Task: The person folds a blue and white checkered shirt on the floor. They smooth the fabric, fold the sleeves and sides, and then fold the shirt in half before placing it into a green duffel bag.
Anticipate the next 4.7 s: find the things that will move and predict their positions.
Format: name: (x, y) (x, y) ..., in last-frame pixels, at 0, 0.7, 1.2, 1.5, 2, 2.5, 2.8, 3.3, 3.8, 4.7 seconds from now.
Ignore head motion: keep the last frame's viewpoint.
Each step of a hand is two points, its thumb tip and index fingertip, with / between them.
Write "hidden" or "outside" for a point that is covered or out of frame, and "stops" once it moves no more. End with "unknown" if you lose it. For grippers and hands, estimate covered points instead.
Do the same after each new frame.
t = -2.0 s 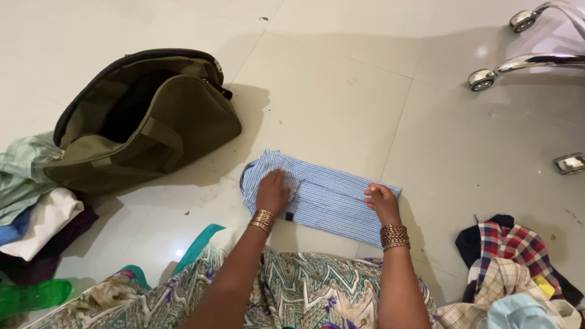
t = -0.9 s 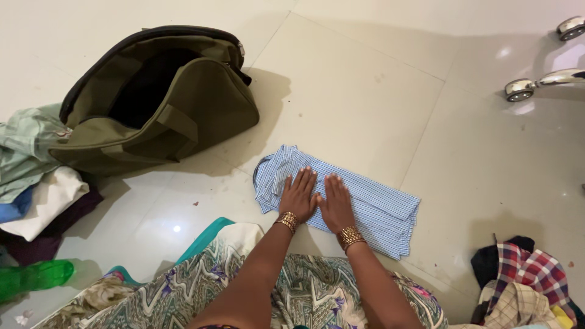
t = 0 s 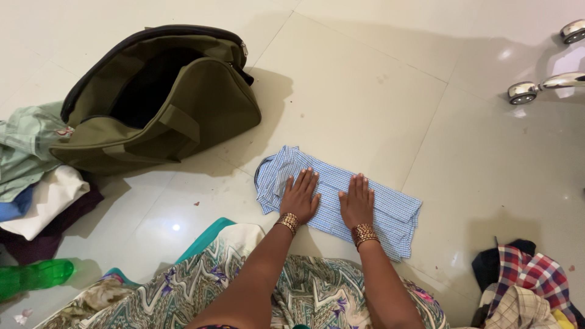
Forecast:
left hand: (319, 195)/(315, 173) (284, 182)/(274, 166) (282, 183)/(273, 167) (295, 173)/(287, 163) (274, 182)/(263, 182) (276, 197)/(264, 188) (279, 192)/(273, 191) (284, 160)/(289, 162) (314, 189)/(310, 169) (270, 176)/(268, 158)
right hand: (341, 192)/(354, 176) (343, 196)/(355, 177) (313, 213)/(309, 196) (296, 214)/(298, 197) (318, 177)/(324, 155) (320, 179)/(326, 155) (321, 177)/(327, 154) (322, 175)/(328, 151) (321, 177)/(324, 155) (291, 223)/(281, 206)

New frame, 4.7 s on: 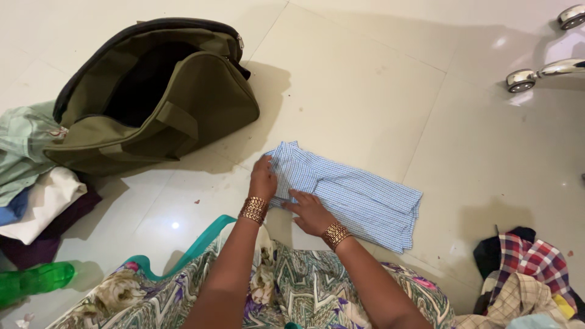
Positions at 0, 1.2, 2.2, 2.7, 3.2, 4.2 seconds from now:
left hand: (272, 173)/(269, 155) (324, 187)/(321, 165) stops
right hand: (295, 220)/(285, 204) (324, 195)/(337, 174) (390, 189)/(411, 180) (391, 183)/(412, 175) (329, 189)/(335, 170) (400, 206)/(417, 191)

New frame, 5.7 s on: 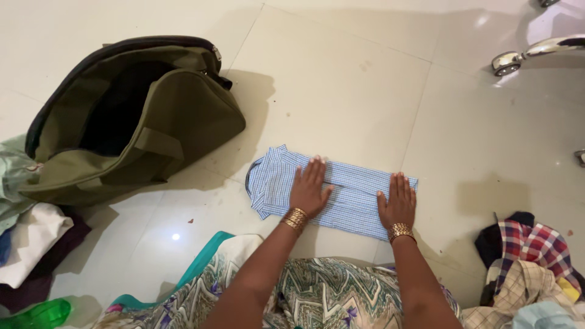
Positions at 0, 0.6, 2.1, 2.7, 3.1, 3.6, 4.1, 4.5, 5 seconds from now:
left hand: (331, 185)/(321, 161) (307, 179)/(296, 157) stops
right hand: (380, 192)/(395, 174) (380, 191)/(395, 173) (387, 193)/(402, 175) (333, 184)/(343, 163) (321, 185)/(335, 166) (382, 186)/(405, 175) (365, 180)/(387, 165) (315, 180)/(324, 161) (355, 183)/(375, 167)

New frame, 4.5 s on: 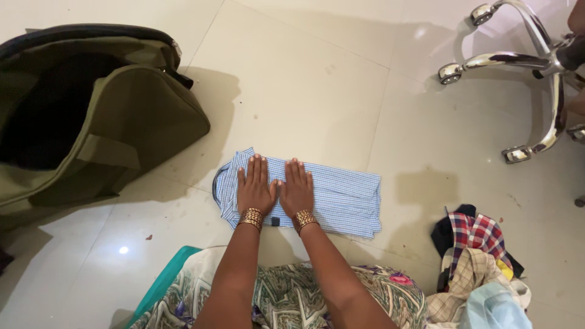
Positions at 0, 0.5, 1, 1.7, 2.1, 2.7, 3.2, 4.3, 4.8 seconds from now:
blue and white checkered shirt: (297, 195) (297, 194) (295, 196) (298, 197) (298, 197) (297, 197) (296, 197) (305, 193) (280, 192)
right hand: (281, 181)/(290, 162) (320, 183)/(338, 168) (367, 190)/(378, 181) (373, 208)/(377, 209) (369, 207)/(375, 208) (367, 206)/(376, 203) (368, 207)/(372, 205) (367, 197)/(370, 195) (361, 179)/(361, 171)

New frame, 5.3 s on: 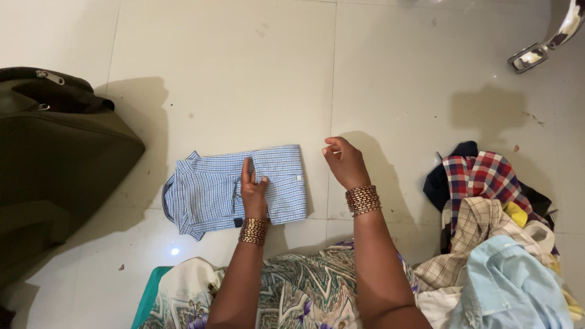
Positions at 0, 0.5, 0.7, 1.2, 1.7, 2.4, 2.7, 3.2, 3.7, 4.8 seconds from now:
blue and white checkered shirt: (235, 190) (234, 191) (233, 190) (231, 190) (231, 191) (228, 189) (229, 189) (250, 198) (239, 197) (239, 202)
left hand: (268, 179)/(246, 156) (260, 179)/(239, 157) (259, 179)/(238, 156) (247, 181)/(226, 159) (244, 181)/(226, 162) (290, 184)/(275, 161) (292, 175)/(278, 151) (311, 182)/(297, 159) (302, 186)/(286, 160) (258, 195)/(249, 176)
right hand: (325, 151)/(328, 142) (325, 152)/(328, 144) (324, 150)/(328, 142) (324, 150)/(327, 142) (324, 151)/(327, 144) (321, 151)/(325, 144) (318, 152)/(322, 145) (300, 158)/(300, 148) (283, 166)/(283, 143) (278, 179)/(283, 157)

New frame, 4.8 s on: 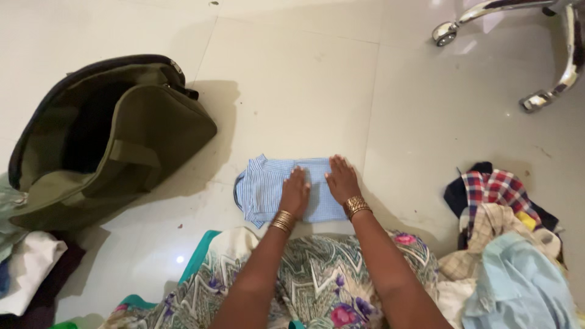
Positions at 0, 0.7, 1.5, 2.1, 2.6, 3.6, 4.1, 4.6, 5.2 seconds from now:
left hand: (309, 184)/(302, 169) (304, 191)/(301, 184) (303, 183)/(299, 182) (304, 182)/(300, 183) (304, 183)/(300, 183) (325, 186)/(320, 168) (328, 198)/(320, 169) (328, 192)/(320, 167) (326, 189)/(319, 168)
right hand: (327, 175)/(332, 158) (358, 161)/(357, 156) (360, 162)/(358, 158) (358, 163)/(356, 159) (354, 165)/(353, 161) (346, 172)/(345, 168) (307, 185)/(312, 166) (316, 180)/(322, 161) (363, 165)/(374, 153)

